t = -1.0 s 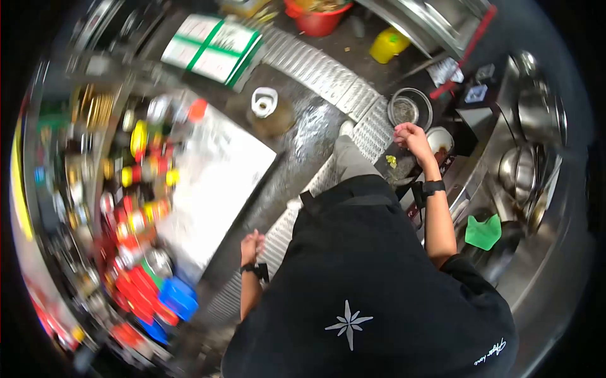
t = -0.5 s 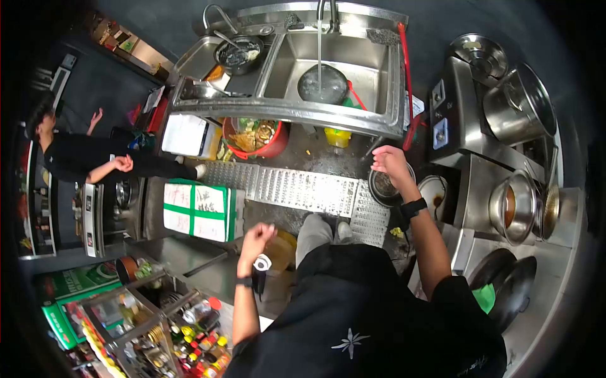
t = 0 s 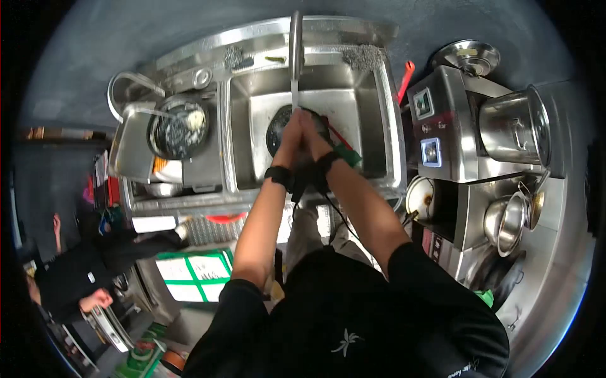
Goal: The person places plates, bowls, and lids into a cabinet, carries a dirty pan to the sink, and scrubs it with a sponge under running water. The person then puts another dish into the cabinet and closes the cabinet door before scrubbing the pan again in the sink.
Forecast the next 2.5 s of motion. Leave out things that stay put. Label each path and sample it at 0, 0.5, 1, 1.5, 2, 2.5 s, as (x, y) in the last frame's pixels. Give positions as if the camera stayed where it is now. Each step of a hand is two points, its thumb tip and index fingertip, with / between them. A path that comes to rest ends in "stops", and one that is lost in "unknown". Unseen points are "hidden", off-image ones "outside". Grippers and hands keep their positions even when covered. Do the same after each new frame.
green scouring sponge: (347, 155) (337, 158) (333, 159) (299, 142) (258, 172) (273, 167)
curved steel faucet: (296, 43) (296, 43) (296, 43) (296, 43) (294, 51) (332, 63)
left hand: (297, 106)/(309, 112) (283, 137)/(278, 136) (278, 148)/(279, 150) (291, 131)/(293, 136) (253, 162)/(256, 164) (280, 174)/(270, 167)
right hand: (298, 112)/(289, 116) (328, 149)/(334, 139) (328, 154)/(330, 145) (307, 134)/(304, 128) (306, 69)/(309, 69) (316, 133)/(320, 121)

